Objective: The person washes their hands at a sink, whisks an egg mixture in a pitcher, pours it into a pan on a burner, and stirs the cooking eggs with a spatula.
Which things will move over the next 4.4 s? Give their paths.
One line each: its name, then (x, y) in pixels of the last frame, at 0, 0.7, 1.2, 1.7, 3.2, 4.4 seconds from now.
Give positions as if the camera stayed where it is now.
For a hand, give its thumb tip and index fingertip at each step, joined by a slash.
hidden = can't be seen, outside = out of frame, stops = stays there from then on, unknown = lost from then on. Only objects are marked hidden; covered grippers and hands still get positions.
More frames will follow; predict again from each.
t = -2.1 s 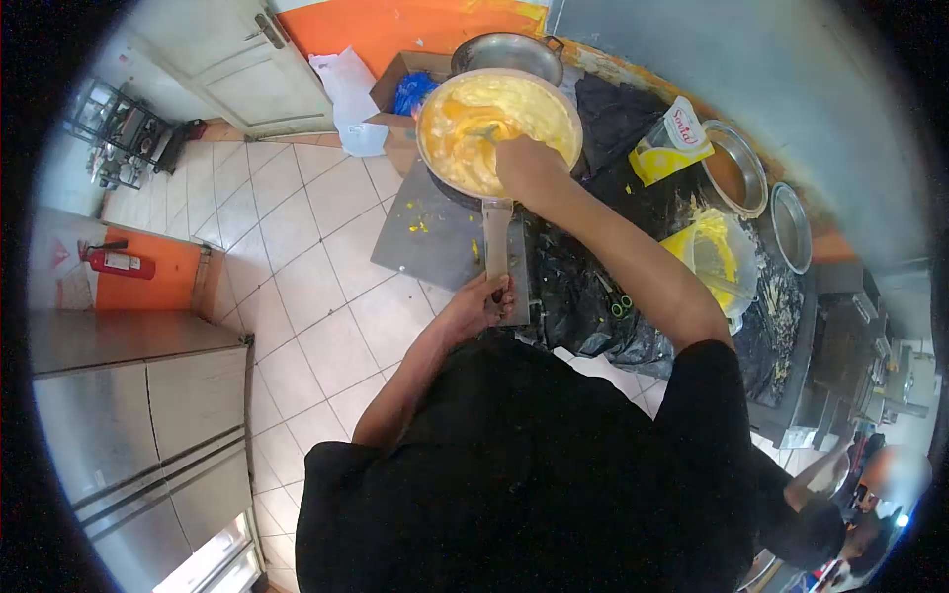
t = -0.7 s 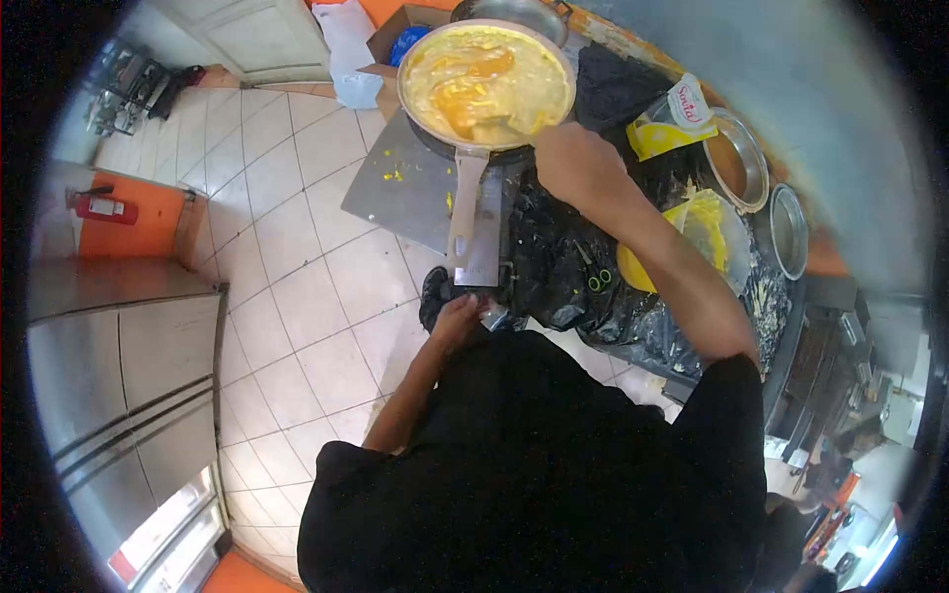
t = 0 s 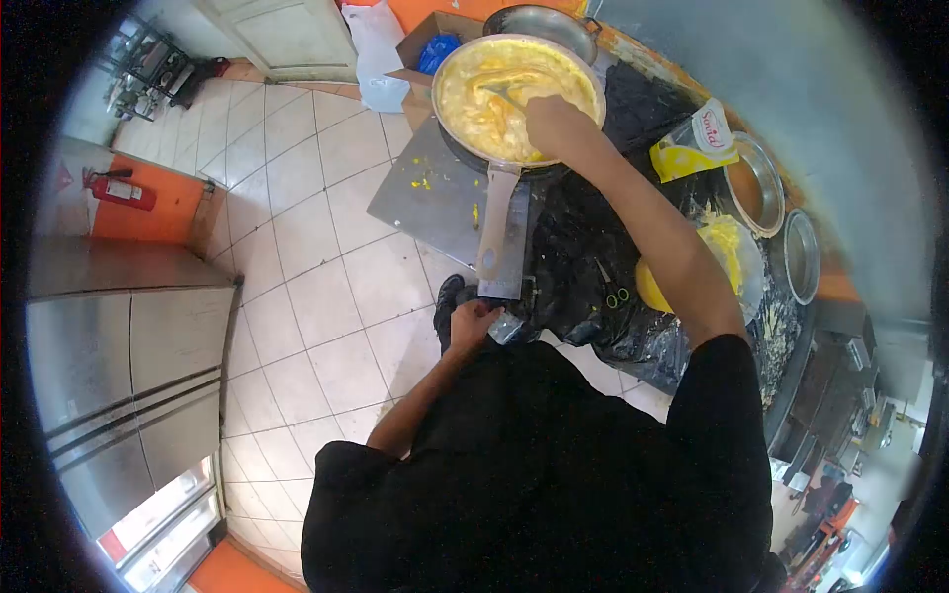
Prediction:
slotted spatula: (512, 99) (580, 131) (557, 136) (527, 91) (514, 76) (533, 160)
left hand: (497, 311)/(483, 315) (471, 236)/(489, 256) (488, 246)/(501, 252) (125, 425)/(120, 307) (406, 271)/(402, 272) (486, 220)/(482, 240)
right hand: (538, 120)/(538, 123) (630, 155)/(627, 157) (583, 164)/(583, 167) (544, 114)/(546, 117) (547, 112)/(551, 112) (570, 188)/(567, 179)

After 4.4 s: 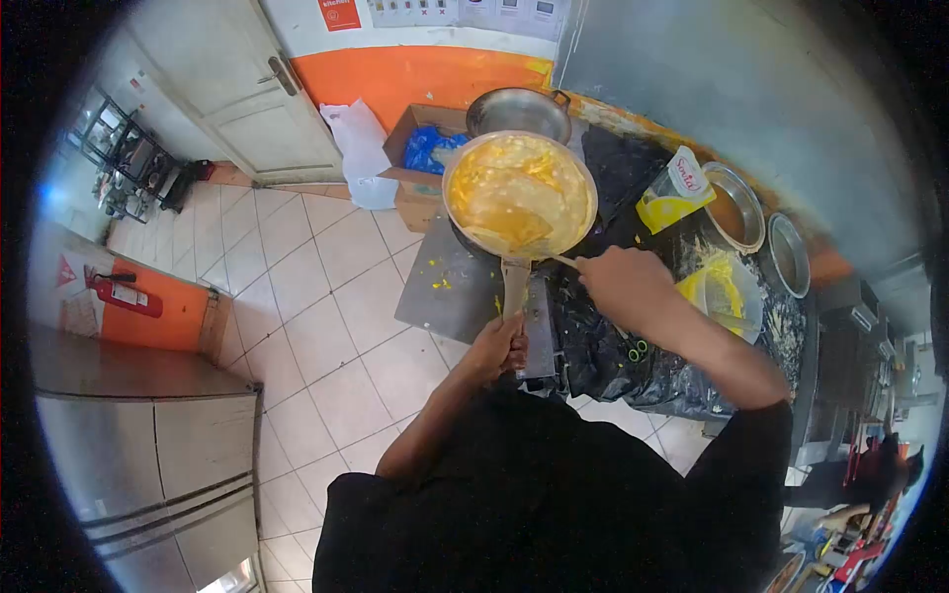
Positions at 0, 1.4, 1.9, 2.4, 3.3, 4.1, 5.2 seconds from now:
slotted spatula: (558, 258) (588, 225) (571, 190) (544, 228) (546, 216) (538, 231) (531, 190)
right hand: (594, 277)/(589, 268) (623, 233)/(628, 233) (598, 207)/(600, 206) (574, 245)/(573, 243) (569, 242)/(570, 242) (573, 245)/(565, 240) (557, 210)/(557, 209)

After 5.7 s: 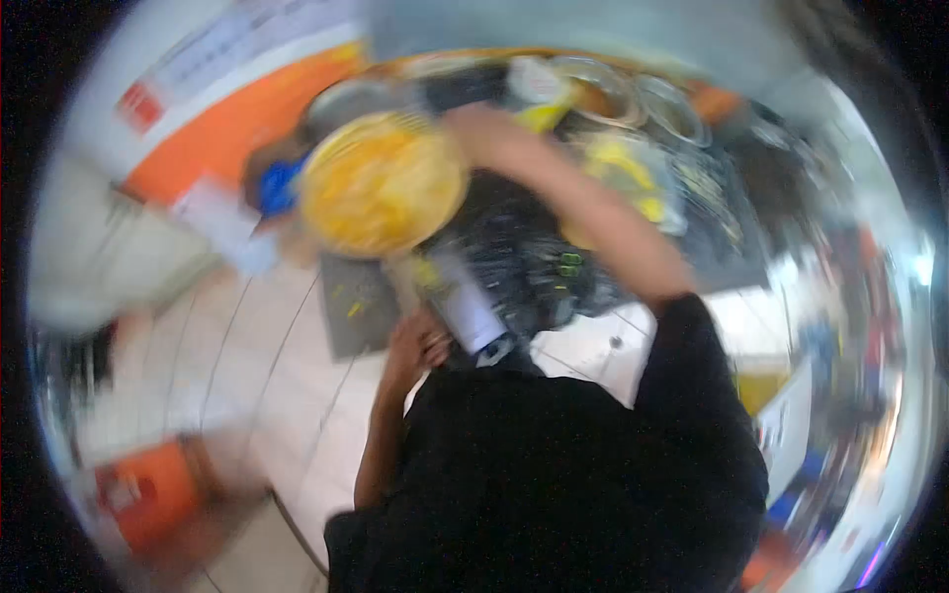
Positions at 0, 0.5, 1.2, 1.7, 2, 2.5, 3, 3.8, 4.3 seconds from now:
slotted spatula: hidden hidden hidden hidden hidden hidden hidden (412, 179) (374, 202)
right hand: (450, 142)/(456, 141) (383, 192)/(386, 187) (416, 234)/(413, 225) (441, 261)/(437, 254) (428, 239)/(429, 233) (386, 216)/(385, 210) (431, 217)/(428, 208) (435, 206)/(436, 202) (410, 212)/(411, 214)

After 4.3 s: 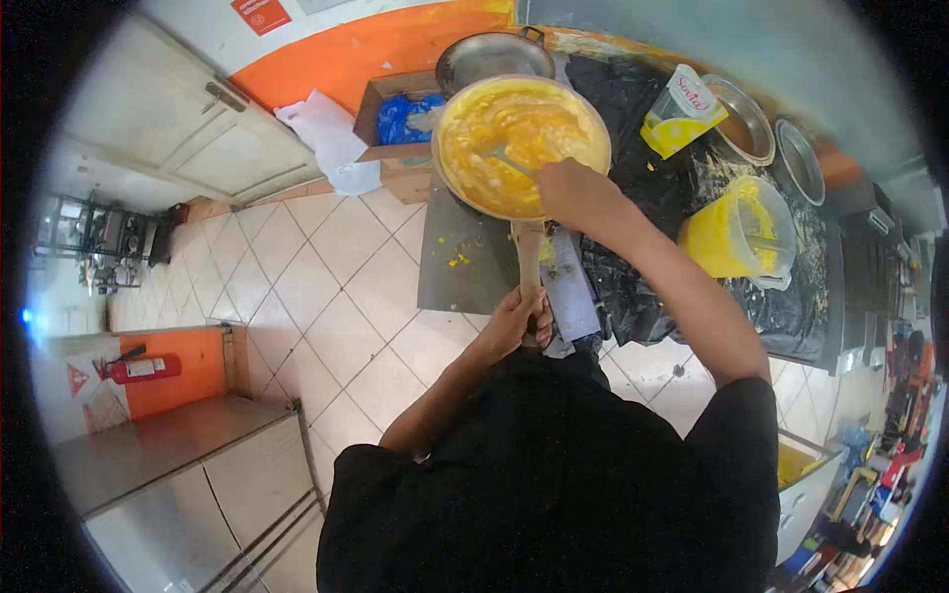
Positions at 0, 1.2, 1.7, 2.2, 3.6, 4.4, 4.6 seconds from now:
slotted spatula: (517, 166) (502, 133) (547, 123) (591, 139) (592, 123) (544, 176) (575, 178)
right hand: (554, 187)/(552, 190) (517, 156)/(526, 167) (554, 164)/(561, 167) (614, 186)/(613, 179) (622, 145)/(623, 145) (578, 186)/(564, 182) (616, 184)/(595, 181)

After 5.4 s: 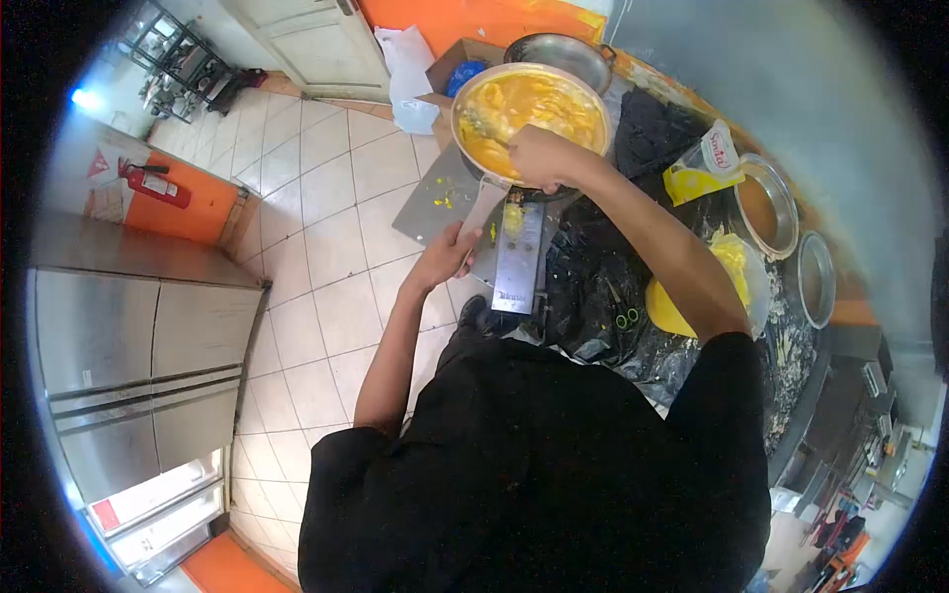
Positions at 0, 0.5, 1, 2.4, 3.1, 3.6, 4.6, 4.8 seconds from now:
slotted spatula: (494, 135) (522, 107) (571, 175) (560, 149) (573, 130) (549, 152) (530, 132) (537, 113)
left hand: (480, 230)/(475, 242) (480, 232)/(475, 245) (480, 230)/(478, 245) (507, 319)/(526, 323) (505, 317)/(516, 321) (508, 322)/(520, 327) (521, 332)/(523, 337) (517, 329)/(519, 337)
right hand: (525, 169)/(530, 172) (541, 130)/(543, 129) (608, 181)/(609, 185) (606, 157)/(598, 147) (587, 141)/(597, 135) (581, 159)/(575, 153) (557, 152)/(560, 153) (558, 123)/(566, 123)

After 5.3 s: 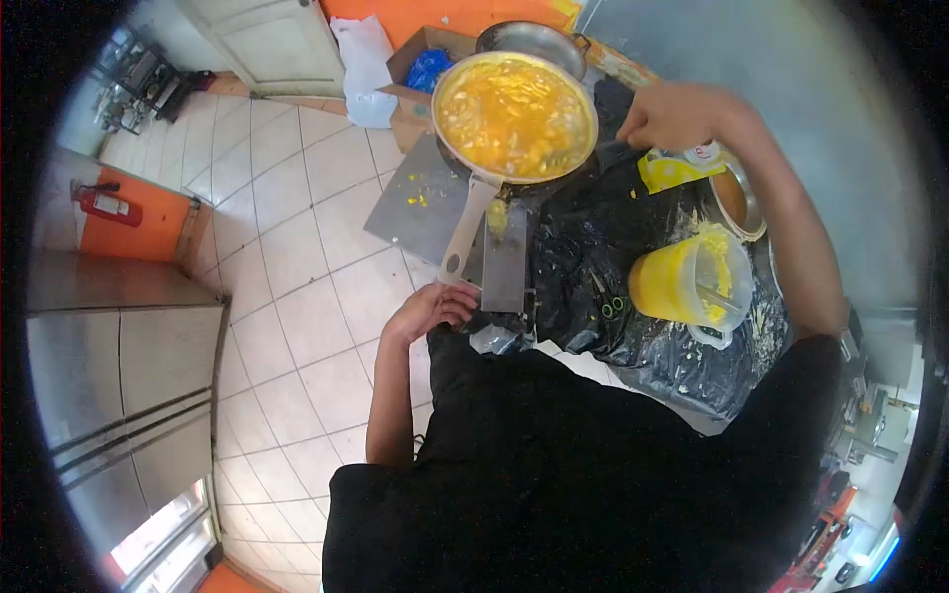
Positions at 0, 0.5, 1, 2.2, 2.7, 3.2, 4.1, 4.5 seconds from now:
slotted spatula: (590, 150) (586, 144) (610, 131) (565, 174) (543, 120) (520, 158) (486, 117) (519, 96)
left hand: (446, 272)/(473, 291) (471, 238)/(462, 243) (408, 206)/(392, 211) (386, 153)/(385, 150) (385, 132)/(383, 126) (373, 135)/(370, 108) (478, 329)/(474, 332) (493, 326)/(497, 334)
right hand: (636, 139)/(630, 137) (622, 157)/(620, 156) (648, 149)/(642, 141) (604, 202)/(596, 191) (567, 141)/(571, 146) (575, 172)/(575, 174) (506, 139)/(510, 153) (545, 134)/(547, 135)

